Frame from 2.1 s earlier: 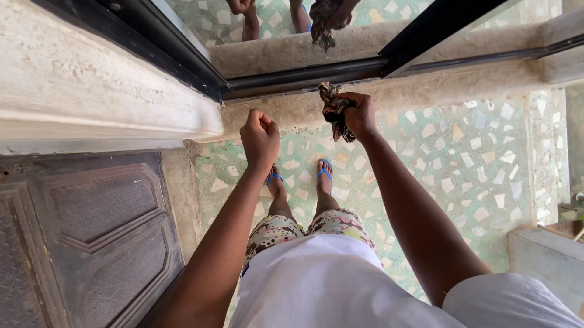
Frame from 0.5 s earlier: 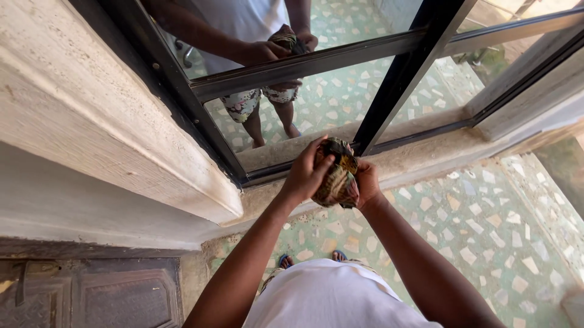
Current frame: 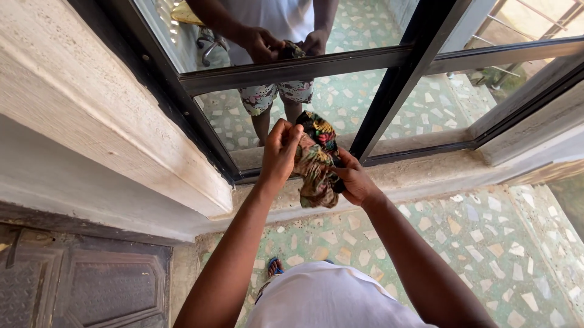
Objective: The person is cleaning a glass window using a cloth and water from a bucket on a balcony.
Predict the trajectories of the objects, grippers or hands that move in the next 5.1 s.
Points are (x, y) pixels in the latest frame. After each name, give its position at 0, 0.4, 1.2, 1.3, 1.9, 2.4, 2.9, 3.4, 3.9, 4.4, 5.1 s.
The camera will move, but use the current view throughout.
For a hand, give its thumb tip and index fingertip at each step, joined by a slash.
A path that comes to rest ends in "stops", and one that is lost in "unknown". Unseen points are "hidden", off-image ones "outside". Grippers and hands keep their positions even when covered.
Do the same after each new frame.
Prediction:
patterned cleaning cloth: (317, 159) (339, 161) (337, 130) (346, 124) (369, 114) outside (429, 47) outside (415, 75) outside outside
left hand: (299, 126)/(294, 140) (334, 201)/(321, 193) (306, 125)/(290, 91) (334, 136)/(318, 92) (346, 92)/(337, 73) (375, 47)/(373, 29) (390, 19)/(391, 2) outside outside outside outside
right hand: (325, 169)/(319, 146) (348, 148)/(331, 144) (356, 130)/(349, 110) (358, 124)/(349, 108) (376, 114)/(382, 96) outside (418, 72)/(421, 43) outside (403, 92)/(410, 71) outside (447, 11)/outside

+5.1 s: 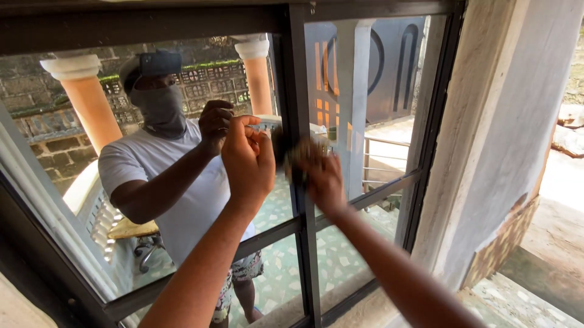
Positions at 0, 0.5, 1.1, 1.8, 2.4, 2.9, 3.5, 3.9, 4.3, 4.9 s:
patterned cleaning cloth: (308, 159) (310, 106) (321, 185) (344, 211) (386, 191) (374, 198) (339, 201) (311, 214) (322, 252) (336, 283)
left hand: (263, 133)/(259, 124) (259, 139)/(254, 130) (282, 214)/(280, 206) (323, 238)/(318, 228) (328, 223)/(314, 215) (329, 215)/(306, 206) (306, 212)/(305, 202) (281, 234)/(289, 229) (290, 273)/(294, 270) (300, 281)/(297, 279)
right hand: (306, 173)/(298, 158) (303, 123)/(297, 107) (308, 201)/(310, 188) (342, 221)/(345, 208) (383, 195)/(394, 187) (382, 198)/(383, 193) (341, 214)/(346, 195) (312, 226)/(308, 214) (318, 263)/(317, 254) (338, 281)/(342, 277)

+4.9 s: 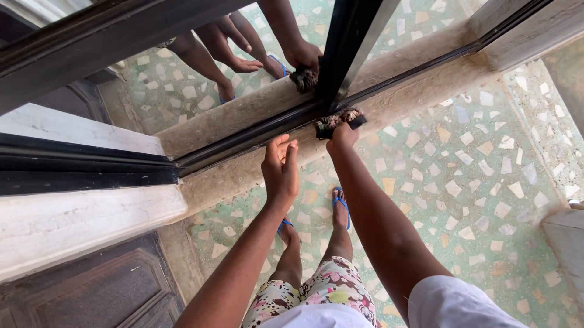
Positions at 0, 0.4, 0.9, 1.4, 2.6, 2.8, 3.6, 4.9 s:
patterned cleaning cloth: (339, 121) (323, 110) (363, 75) (414, 111) (132, 196) outside outside hidden
left hand: (292, 145)/(288, 137) (292, 147)/(285, 133) (283, 157)/(268, 134) (296, 188)/(304, 170) outside outside outside unknown
right hand: (343, 120)/(350, 114) (332, 107)/(325, 96) (375, 75)/(355, 47) (397, 125)/(457, 96) (142, 214)/(132, 192) (32, 271)/outside outside unknown

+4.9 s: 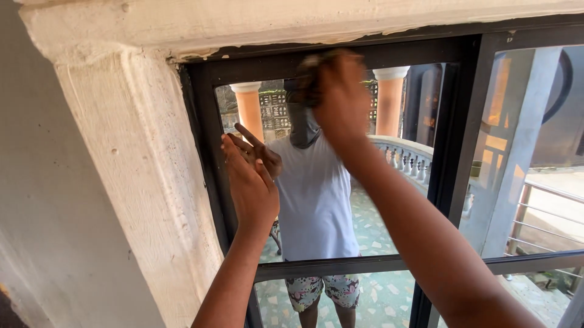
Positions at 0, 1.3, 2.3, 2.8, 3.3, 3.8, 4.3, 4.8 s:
patterned cleaning cloth: (327, 73) (444, 76) (248, 135) (378, 79) (287, 204) (270, 185) (267, 117) (309, 193)
left hand: (258, 161)/(223, 137) (294, 136)/(251, 121) (227, 166)/(206, 144) (241, 169)/(233, 146) (225, 184)/(218, 155) (214, 211)/(218, 177) (213, 242)/(217, 209) (244, 239)/(239, 215)
right hand: (321, 89)/(323, 68) (425, 102)/(445, 75) (240, 158)/(236, 142) (365, 111)/(388, 85) (276, 232)/(262, 218) (261, 205)/(245, 194) (282, 123)/(269, 115) (320, 207)/(312, 201)

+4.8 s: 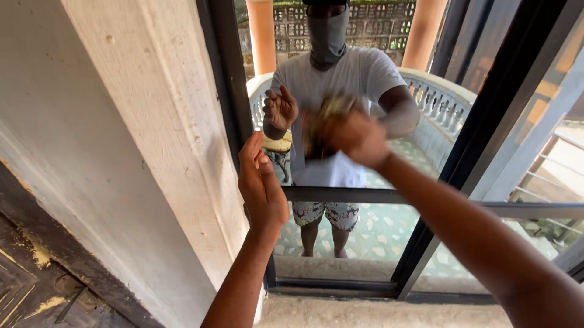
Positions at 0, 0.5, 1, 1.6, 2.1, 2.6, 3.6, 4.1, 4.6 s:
patterned cleaning cloth: (330, 123) (360, 161) (415, 20) (462, 22) (442, 151) (407, 161) (342, 179) (428, 178) (284, 182)
left hand: (264, 156)/(258, 133) (344, 140)/(331, 119) (385, 144)/(370, 122) (397, 148)/(386, 127) (384, 160)/(373, 143) (373, 185)/(359, 169) (302, 203)/(289, 186) (266, 218)/(257, 202) (250, 220)/(246, 206)
right hand: (340, 139)/(332, 132) (362, 179)/(352, 173) (436, 23)/(435, 5) (480, 25)/(484, 23) (431, 151)/(434, 148) unknown

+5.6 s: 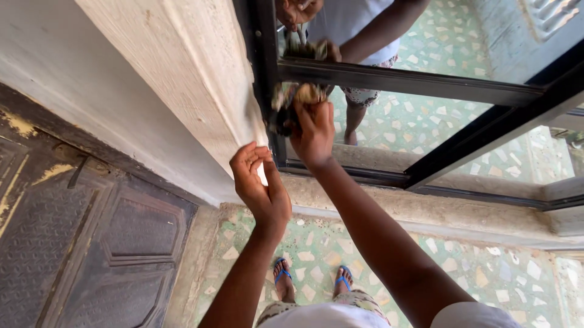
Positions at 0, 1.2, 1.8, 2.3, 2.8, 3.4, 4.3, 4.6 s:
patterned cleaning cloth: (297, 103) (371, 112) (418, 114) (291, 101) (323, 106) (370, 126) (453, 114) (403, 140)
left hand: (267, 158)/(255, 143) (287, 109)/(281, 70) (302, 135)/(295, 102) (280, 154)/(270, 120) (281, 153)/(272, 123) (296, 153)/(289, 124) (338, 137)/(338, 108) (327, 149)/(325, 121)
right hand: (292, 121)/(295, 99) (365, 118)/(377, 106) (408, 119)/(442, 107) (287, 120)/(283, 102) (316, 121)/(311, 112) (366, 137)/(360, 130) (443, 123)/(451, 115) (401, 152)/(406, 139)

